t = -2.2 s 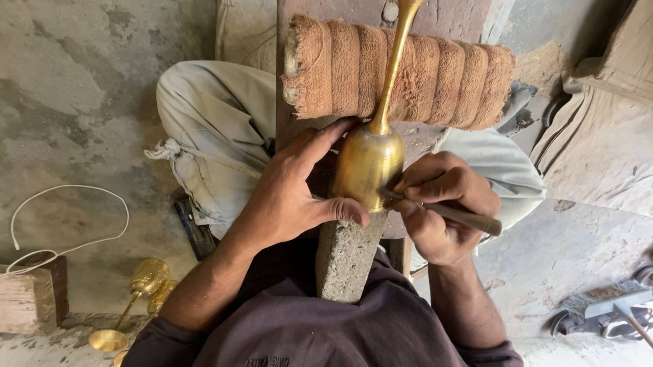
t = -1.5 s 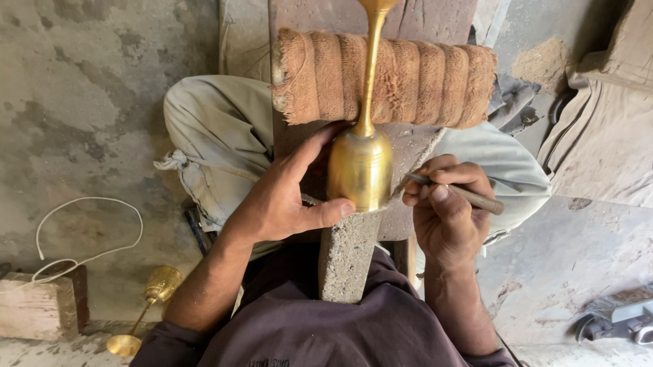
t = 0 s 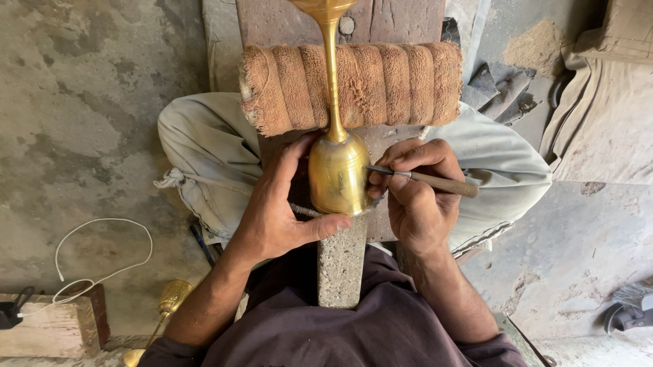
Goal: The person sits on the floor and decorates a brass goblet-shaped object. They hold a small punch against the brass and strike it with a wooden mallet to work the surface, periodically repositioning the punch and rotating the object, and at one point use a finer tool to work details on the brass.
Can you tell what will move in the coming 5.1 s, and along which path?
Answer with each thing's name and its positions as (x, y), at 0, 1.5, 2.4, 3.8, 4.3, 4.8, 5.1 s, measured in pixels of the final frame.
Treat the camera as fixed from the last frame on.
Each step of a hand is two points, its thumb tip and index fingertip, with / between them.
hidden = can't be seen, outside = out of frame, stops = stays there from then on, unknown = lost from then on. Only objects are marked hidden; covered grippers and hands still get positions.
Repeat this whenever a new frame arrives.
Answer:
fine scribing tool with dark handle: (425, 179) (420, 213) (412, 224) (380, 249) (435, 209) (393, 200) (403, 184)
left hand: (347, 228)/(316, 134) (351, 225)/(315, 133) (354, 216)/(306, 137) (354, 215)/(307, 137) (353, 216)/(301, 142) (364, 223)/(292, 144) (339, 212)/(286, 135)
right hand: (399, 180)/(404, 167) (394, 204)/(397, 193) (389, 207)/(400, 199) (356, 221)/(364, 220) (422, 208)/(418, 192) (375, 192)/(380, 184) (379, 173)/(388, 169)

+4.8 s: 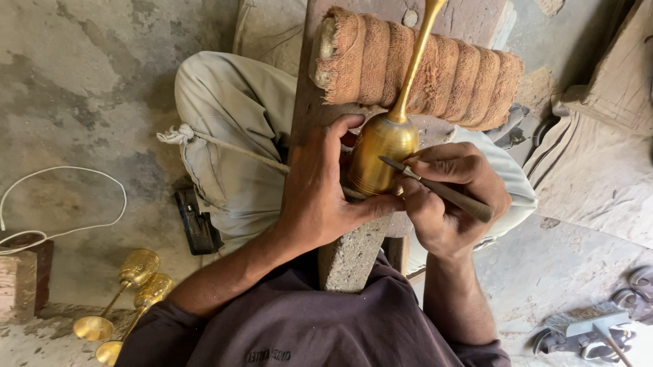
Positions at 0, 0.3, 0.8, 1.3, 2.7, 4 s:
fine scribing tool with dark handle: (438, 189) (452, 175) (446, 178) (447, 184) (510, 184) (446, 196)
left hand: (398, 209)/(354, 117) (379, 193)/(347, 108) (378, 195)/(351, 112) (379, 196)/(352, 113) (365, 189)/(347, 117) (377, 202)/(355, 143)
right hand: (421, 178)/(428, 172) (429, 161)/(440, 159) (429, 166)/(432, 163) (424, 176)/(431, 170) (493, 181)/(489, 170) (378, 208)/(428, 191)

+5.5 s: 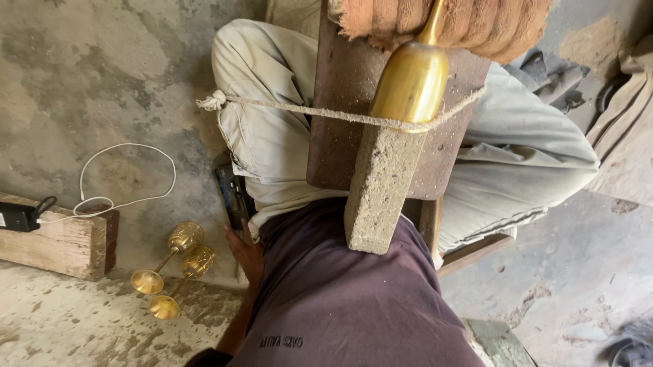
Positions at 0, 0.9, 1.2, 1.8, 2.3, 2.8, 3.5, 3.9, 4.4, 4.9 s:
small punch with wooden handle: hidden (215, 188) (334, 71) (387, 28) outside outside outside (531, 8) (527, 17) (521, 44)
wooden mallet: (430, 226) (430, 226) (423, 211) (564, 191) (614, 121) outside outside (597, 22) (605, 38) outside
left hand: (258, 215)/(237, 199) (217, 171)/(214, 170) (356, 80)/(346, 63) (403, 43)/(390, 26) (509, 23)/outside (505, 34)/outside (505, 42)/outside (503, 51)/outside (496, 54)/(514, 10) (484, 63)/(501, 40)
right hand: (426, 227)/(434, 226) (445, 194)/(469, 173) (429, 187)/(458, 155) (533, 205)/(552, 182) (566, 145)/(595, 120) outside outside outside (648, 68)/outside (617, 104)/outside

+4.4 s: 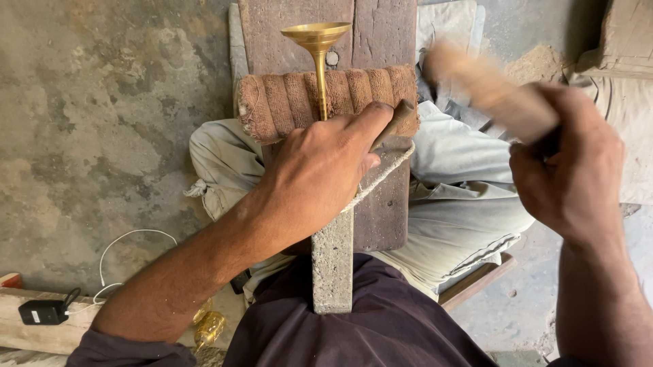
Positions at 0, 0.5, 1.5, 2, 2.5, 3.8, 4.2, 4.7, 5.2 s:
small punch with wooden handle: (393, 123) (401, 139) (419, 166) (413, 184) (329, 128) (395, 184) (387, 205) (358, 212) (342, 212)
wooden mallet: (500, 99) (552, 103) (517, 211) (539, 240) (539, 241) (530, 200) (518, 223) (475, 244) (474, 242)
left hand: (378, 154)/(381, 120) (375, 158)/(384, 137) (383, 164)/(402, 157) (381, 179)/(405, 170) (338, 155)/(346, 132) (364, 176)/(391, 169) (358, 186)/(386, 191) (340, 210)/(368, 203) (333, 212)/(348, 202)
right hand: (517, 138)/(527, 98) (508, 166)/(534, 127) (470, 246)/(515, 214) (461, 261)/(509, 243) (462, 260)/(519, 243) (496, 201)/(516, 189) (478, 225)/(500, 212) (468, 246)/(505, 232) (476, 249)/(483, 224)

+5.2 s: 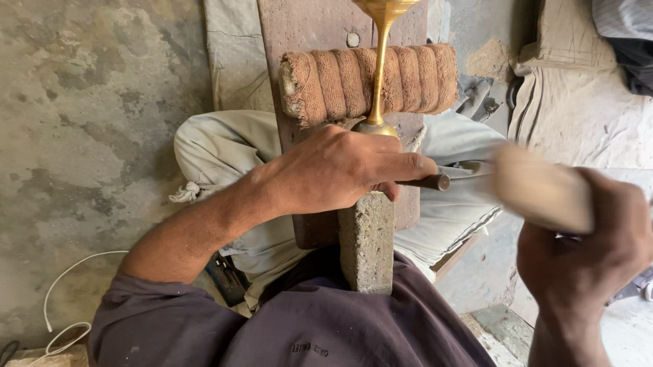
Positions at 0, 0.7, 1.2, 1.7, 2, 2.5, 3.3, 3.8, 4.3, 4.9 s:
brass goblet: (375, 122) (375, 122) (374, 137) (383, 136) stops
small punch with wooden handle: (421, 181) (329, 158) (288, 159) (327, 107) (358, 80) (358, 77) (348, 83) (345, 88) (336, 103) (326, 117)
wooden mallet: (546, 192) (498, 189) (435, 96) (478, 106) (579, 56) (553, 14) outside outside (383, 17) outside
left hand: (400, 185)/(441, 167) (352, 171)/(346, 157) (312, 165)/(295, 149) (349, 121)/(332, 92) (375, 103)/(367, 70) (374, 103)/(357, 80) (371, 103)/(347, 79) (366, 110)/(349, 89) (358, 113)/(337, 98) (356, 124)/(330, 109)
right hand: (544, 198)/(558, 174) (509, 189)/(529, 172) (391, 150)/(401, 120) (445, 140)/(452, 136) (533, 141)/(559, 94) (524, 41)/outside outside outside outside outside

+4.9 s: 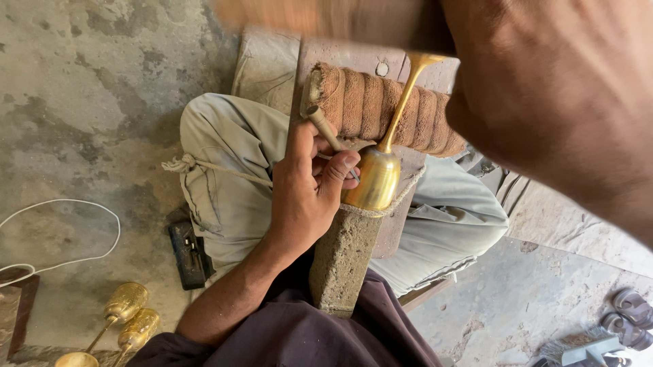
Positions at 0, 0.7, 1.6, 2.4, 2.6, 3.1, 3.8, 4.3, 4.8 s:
small punch with wooden handle: (330, 138) (323, 157) (321, 181) (365, 162) (360, 169) (337, 179) (338, 193) (345, 202) hidden
wooden mallet: (357, 20) (348, 86) hidden (526, 104) (450, 113) (386, 134) (377, 154) (389, 167) (445, 215)
left hand: (355, 153)/(336, 131) (344, 165)/(327, 159) (348, 189)/(329, 179) (379, 187)/(372, 159) (374, 191)/(366, 166) (358, 187)/(341, 175) (363, 199)/(344, 189) (373, 208)/(352, 196) (379, 220)/(370, 202)
right hand: (495, 51)/(455, 8) (455, 49)/(445, 27) unknown

